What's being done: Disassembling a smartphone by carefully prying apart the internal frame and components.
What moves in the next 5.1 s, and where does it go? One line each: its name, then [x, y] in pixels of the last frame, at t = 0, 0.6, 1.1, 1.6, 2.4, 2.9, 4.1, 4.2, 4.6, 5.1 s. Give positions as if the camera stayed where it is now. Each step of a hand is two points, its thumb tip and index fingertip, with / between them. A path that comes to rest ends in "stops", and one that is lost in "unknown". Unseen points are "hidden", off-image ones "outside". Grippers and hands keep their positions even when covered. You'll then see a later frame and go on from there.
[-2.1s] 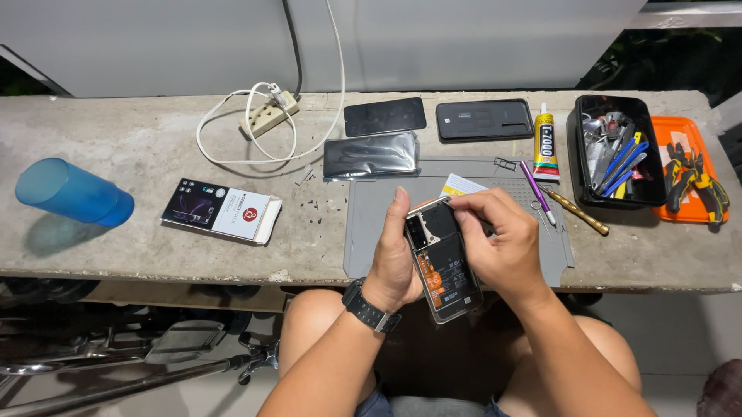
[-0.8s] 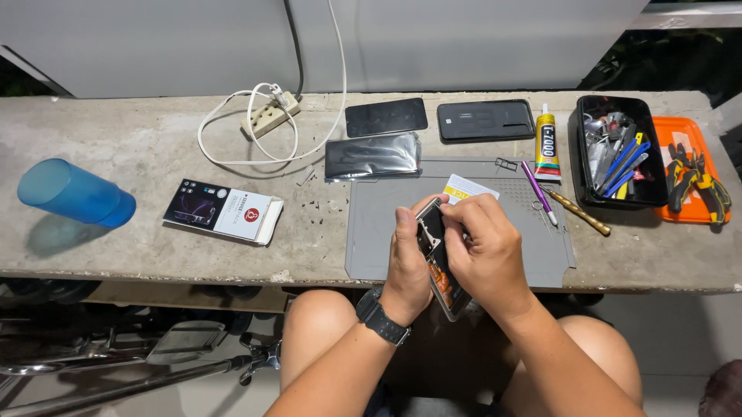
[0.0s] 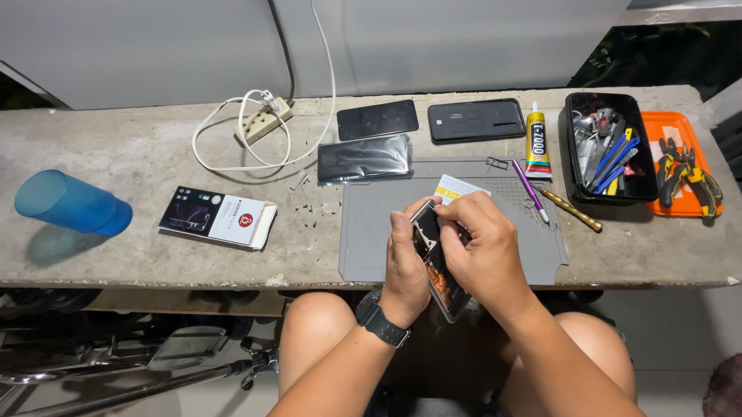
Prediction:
smartphone with exposed internals: [439, 261] [437, 259] [437, 259] [436, 260] [398, 228] [397, 232] [404, 237] stops
small thin metal pry blade: hidden hidden hidden hidden hidden hidden hidden hidden [483, 226] [466, 228]
left hand: [390, 214]/[438, 199] [385, 214]/[437, 199] [386, 211]/[438, 198] [379, 203]/[437, 197] [379, 200]/[359, 173] [376, 204]/[357, 188] [433, 218]/[426, 230] [420, 209]/[420, 224] [348, 185]/[342, 222] [353, 210]/[346, 193]
right hand: [445, 218]/[438, 215] [442, 218]/[434, 217] [442, 216]/[436, 213] [450, 213]/[446, 206] [488, 202]/[477, 201] [494, 219]/[484, 217] [444, 234]/[439, 230] [443, 234]/[439, 231] [463, 222]/[455, 215] [452, 227]/[446, 217]

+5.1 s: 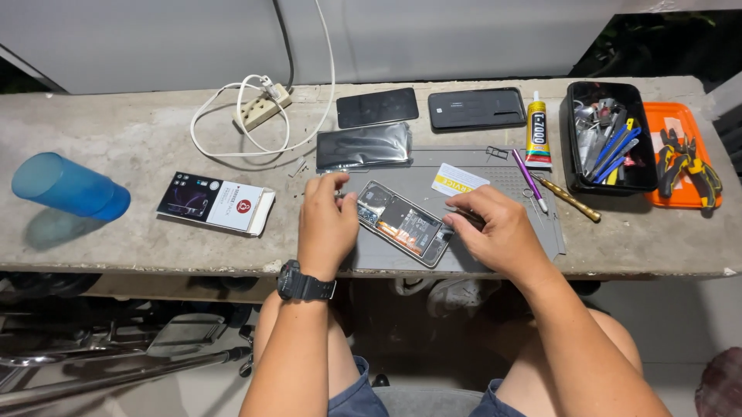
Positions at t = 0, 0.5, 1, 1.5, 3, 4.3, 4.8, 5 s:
smartphone with exposed internals: [403, 224] [401, 223] [399, 219] [416, 211] [428, 246] [433, 250] stops
left hand: [353, 197]/[347, 180] [425, 269]/[432, 215] [423, 266]/[430, 212] [428, 209]/[425, 201] [453, 238]/[448, 182] [461, 243]/[457, 187] [459, 244]/[457, 189] [461, 246]/[460, 195]
right hand: [452, 214]/[447, 204] [456, 211]/[449, 197] [464, 213]/[455, 200] [454, 202]/[451, 187] [453, 202]/[442, 197] [458, 209]/[454, 201] stops

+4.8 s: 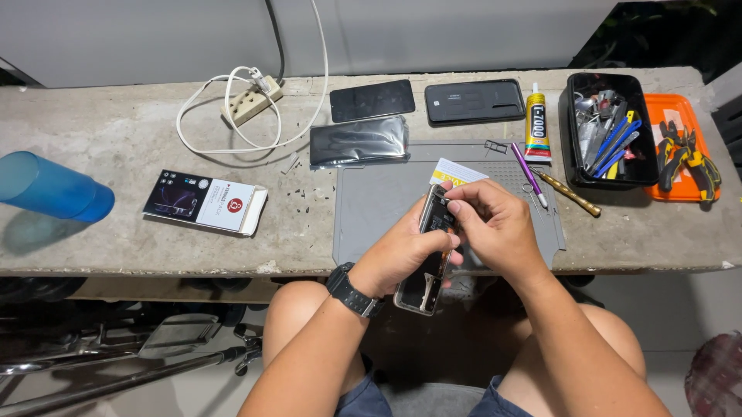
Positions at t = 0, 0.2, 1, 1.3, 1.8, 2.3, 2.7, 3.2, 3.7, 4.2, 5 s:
smartphone with exposed internals: [428, 250] [428, 250] [423, 250] [417, 251] [419, 252] [422, 248] [407, 231] [408, 241] [411, 242] [412, 220] [445, 239]
left hand: [458, 241]/[455, 184] [460, 243]/[458, 190] [454, 246]/[454, 190] [449, 245]/[450, 187] [450, 247]/[452, 191] [448, 241]/[455, 197] [416, 209]/[421, 199] [428, 219]/[428, 211] [395, 190]/[410, 188] [422, 199]/[425, 190] [451, 216]/[453, 176]
right hand: [455, 201]/[450, 194] [454, 199]/[447, 195] [448, 198]/[443, 193] [442, 202]/[442, 193] [441, 204]/[443, 194] [460, 191]/[449, 179] [459, 199]/[453, 195] [416, 195]/[406, 198] [332, 179]/[338, 184] [385, 145]/[363, 126] [464, 195]/[455, 182]

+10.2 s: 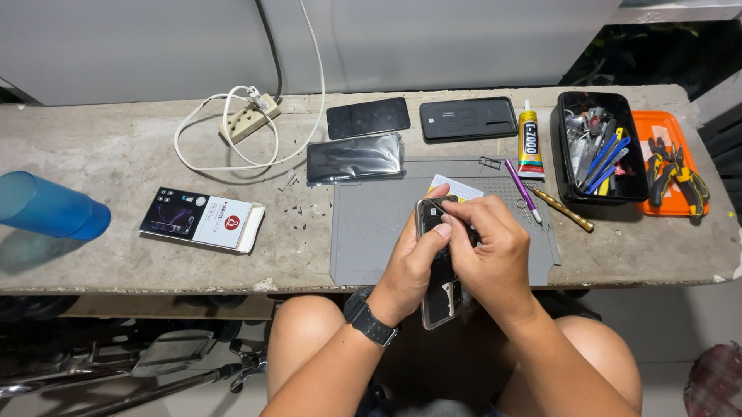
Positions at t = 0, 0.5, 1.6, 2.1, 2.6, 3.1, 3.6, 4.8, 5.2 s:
smartphone with exposed internals: [439, 262] [439, 260] [440, 260] [440, 260] [397, 238] [406, 245] [408, 257] [426, 239] [441, 243]
left hand: [440, 225]/[440, 185] [445, 225]/[441, 180] [420, 216]/[443, 183] [418, 216]/[440, 184] [359, 191]/[389, 167] [365, 196]/[392, 182] [340, 193]/[381, 186] [382, 184]/[430, 173] [406, 191]/[448, 176]
right hand: [451, 213]/[443, 205] [449, 213]/[442, 208] [452, 211]/[448, 206] [450, 211]/[449, 205] [451, 216]/[449, 208] [410, 219]/[405, 219] [325, 211]/[314, 196] [434, 192]/[419, 175] [442, 206]/[434, 195]

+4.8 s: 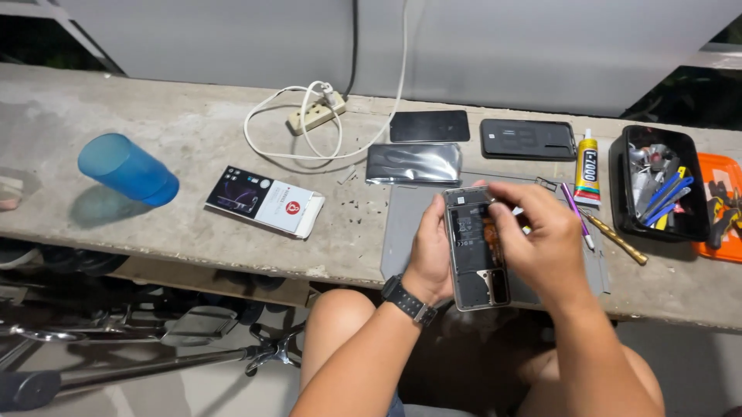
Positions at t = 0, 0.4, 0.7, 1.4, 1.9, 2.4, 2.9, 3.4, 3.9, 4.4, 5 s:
smartphone with exposed internals: [477, 248] [492, 254] [494, 256] [485, 259] [485, 260] [486, 259] [483, 261] [481, 260] [464, 255] [458, 257] [475, 262]
left hand: [441, 190]/[488, 186] [464, 199]/[506, 190] [466, 200]/[506, 193] [458, 205]/[494, 190] [461, 204]/[497, 191] [462, 205]/[495, 191] [461, 206]/[494, 193] [459, 205]/[497, 194] [435, 204]/[474, 196] [432, 207]/[468, 196] [447, 197]/[478, 215]
right hand: [498, 203]/[487, 185] [502, 218]/[496, 207] [505, 217]/[497, 209] [498, 215]/[487, 209] [498, 214]/[490, 209] [496, 215]/[489, 209] [497, 216]/[490, 212] [509, 211]/[504, 206] [509, 206]/[496, 200] [483, 216]/[479, 213] [439, 215]/[432, 215]

